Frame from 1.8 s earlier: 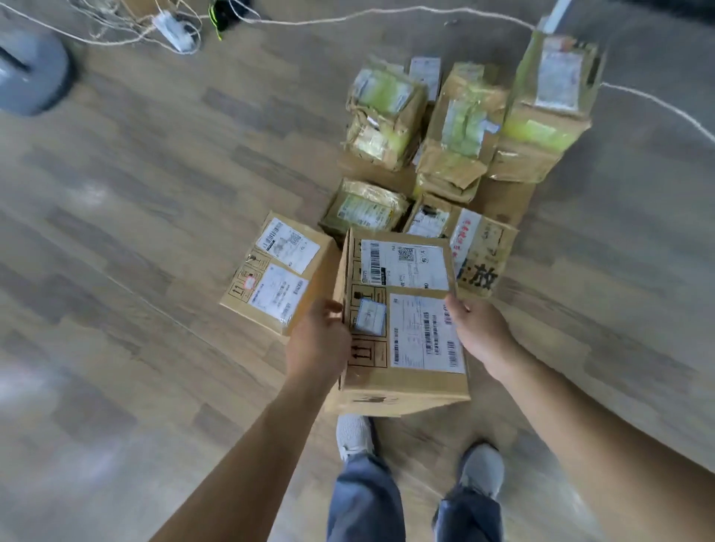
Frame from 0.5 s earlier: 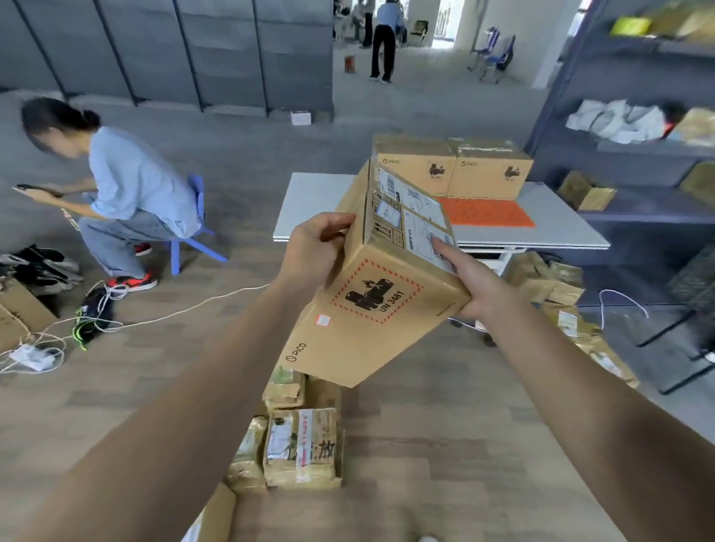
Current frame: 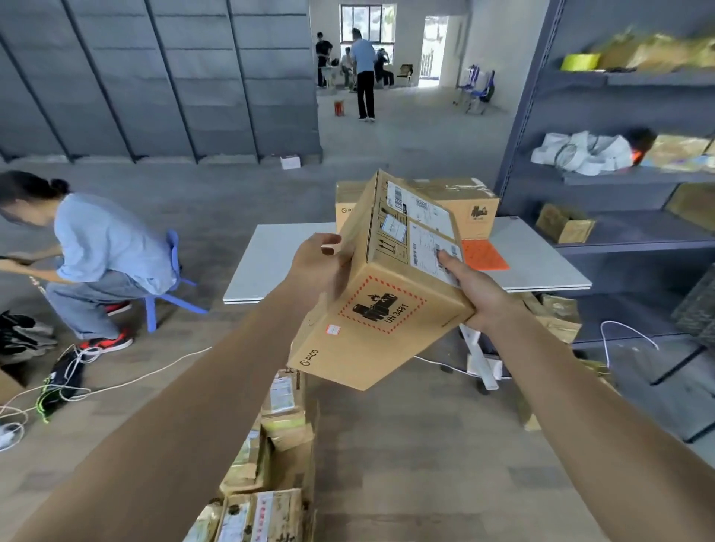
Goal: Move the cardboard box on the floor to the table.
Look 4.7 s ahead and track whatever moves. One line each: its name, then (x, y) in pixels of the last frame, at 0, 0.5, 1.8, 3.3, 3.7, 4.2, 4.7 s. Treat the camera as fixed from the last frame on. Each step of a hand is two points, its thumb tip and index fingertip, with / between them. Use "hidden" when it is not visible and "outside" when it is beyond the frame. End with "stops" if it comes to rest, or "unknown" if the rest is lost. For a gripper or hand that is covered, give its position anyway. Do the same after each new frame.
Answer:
PICO cardboard box marked with circled 12: (382, 282) (400, 248) (399, 247) (376, 245) stops
left hand: (353, 242)/(342, 235) (383, 215)/(378, 227) (413, 226)/(408, 217) (341, 233)/(335, 230) (343, 231)/(337, 227) (344, 229)/(342, 225) (359, 229)/(351, 225)
right hand: (434, 253)/(427, 261) (448, 221)/(437, 225) (423, 198)/(433, 213) (421, 227)/(418, 229) (426, 226)/(419, 223) (426, 225)/(421, 222) (405, 228)/(411, 222)

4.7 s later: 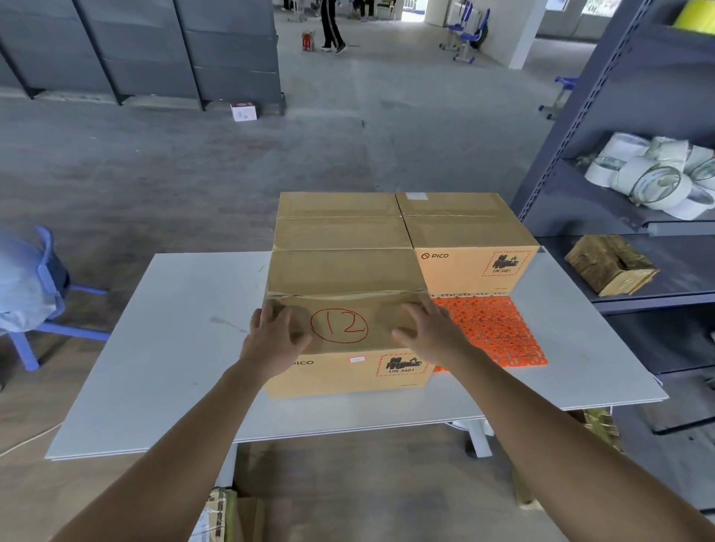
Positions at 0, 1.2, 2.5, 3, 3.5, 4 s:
left hand: (307, 333)/(293, 314) outside outside outside outside unknown
right hand: (393, 331)/(402, 306) outside outside outside outside unknown

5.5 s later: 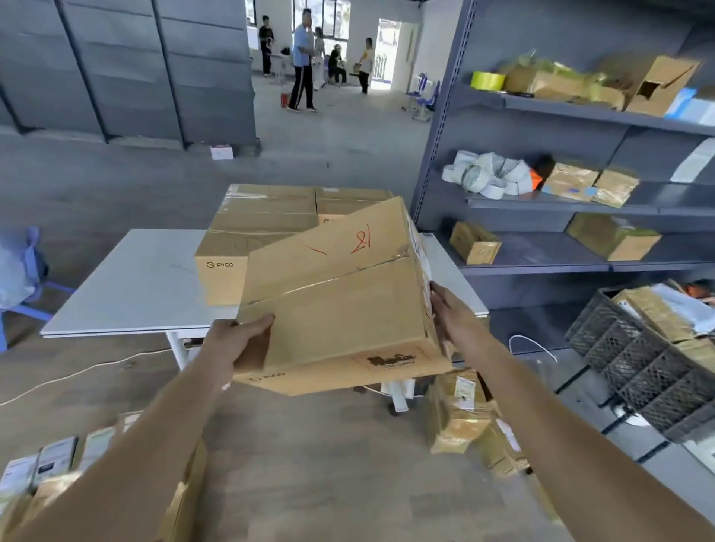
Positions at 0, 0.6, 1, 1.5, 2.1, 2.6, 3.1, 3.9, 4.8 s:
PICO cardboard box marked 21: (341, 300) (399, 259) (398, 252) (375, 259) (372, 255) (370, 253) (372, 254) (367, 271) (371, 262)
left hand: (275, 319)/(264, 330) (342, 258)/(338, 259) (342, 234)/(341, 237) (350, 258)/(340, 239) (326, 271)/(325, 239) (316, 265)/(325, 238) (329, 244)/(323, 231) (317, 224)/(311, 226) (317, 223)/(312, 215)
right hand: (433, 290)/(423, 284) (470, 221)/(456, 246) (448, 225)/(447, 242) (423, 255)/(418, 253) (418, 250)/(418, 242) (413, 250)/(413, 242) (414, 249)/(416, 239) (405, 217)/(414, 218) (364, 224)/(364, 218)

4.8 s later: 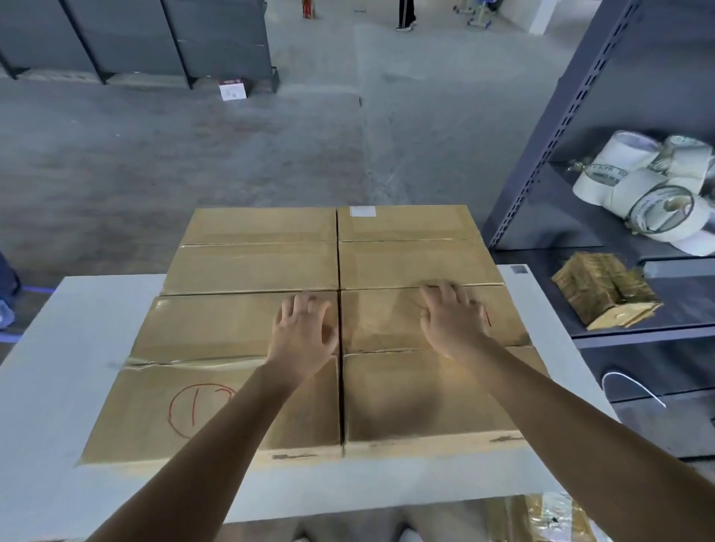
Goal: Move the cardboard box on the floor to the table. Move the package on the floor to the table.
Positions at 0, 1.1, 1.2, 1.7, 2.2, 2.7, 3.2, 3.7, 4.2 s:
left hand: (337, 325)/(328, 300) (318, 457)/(312, 394) (307, 480)/(301, 422) outside outside outside outside outside outside
right hand: (426, 311)/(425, 289) (373, 410)/(379, 370) (365, 432)/(366, 390) outside outside outside outside outside outside

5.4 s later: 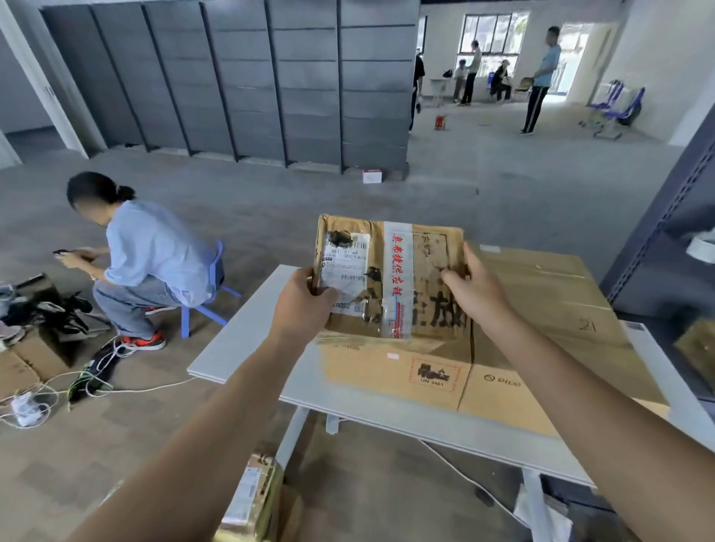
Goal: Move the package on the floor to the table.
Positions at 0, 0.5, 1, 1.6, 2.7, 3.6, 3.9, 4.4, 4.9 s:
small carton with red-lettered white tape and black characters: (391, 282) (402, 235) (403, 215) (409, 224) (411, 219) (410, 216) (393, 228) stops
left hand: (330, 290)/(327, 279) (353, 219)/(359, 216) (361, 205)/(369, 194) (371, 205)/(375, 216) (377, 238)/(372, 226) (369, 240)/(366, 229) (366, 248)/(366, 232) (311, 325)/(305, 298) outside
right hand: (444, 269)/(454, 241) (450, 221)/(446, 213) (441, 206)/(438, 196) (441, 238)/(444, 236) (440, 255)/(439, 242) (428, 248)/(443, 240) (426, 260)/(435, 242) (351, 314)/(344, 288) (231, 519)/(208, 488)

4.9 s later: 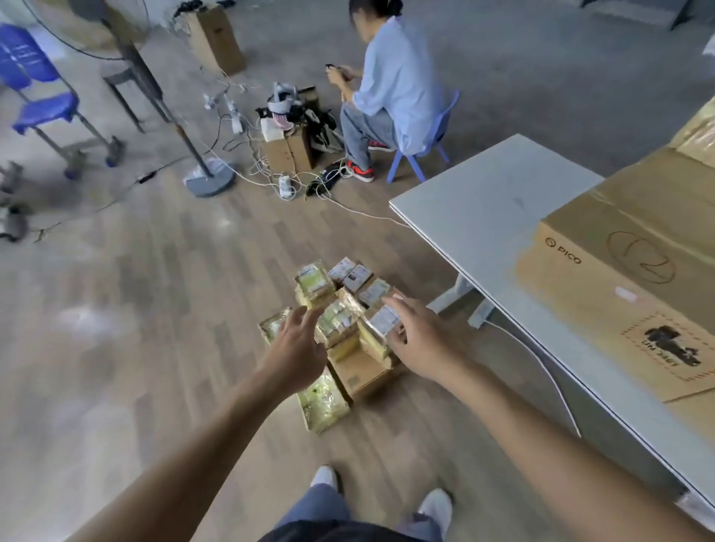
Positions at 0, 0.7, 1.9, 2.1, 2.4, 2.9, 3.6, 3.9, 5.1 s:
flat crumpled parcel wrapped in yellow tape: (322, 401) (322, 401) (319, 396) (320, 397) (312, 404) (295, 371) (343, 352) (440, 403) outside
left hand: (322, 344)/(322, 305) (198, 374)/(213, 351) (301, 402)/(307, 388) (304, 403)/(306, 391) (293, 400)/(295, 389) (265, 369)/(268, 357) (284, 307)/(286, 300) (369, 350)/(382, 266) outside
right hand: (391, 326)/(383, 294) (275, 380)/(287, 360) (335, 405)/(345, 394) (336, 406)/(347, 398) (331, 399)/(338, 398) (320, 358)/(323, 359) (391, 332)/(380, 325) (555, 420)/(507, 405) outside

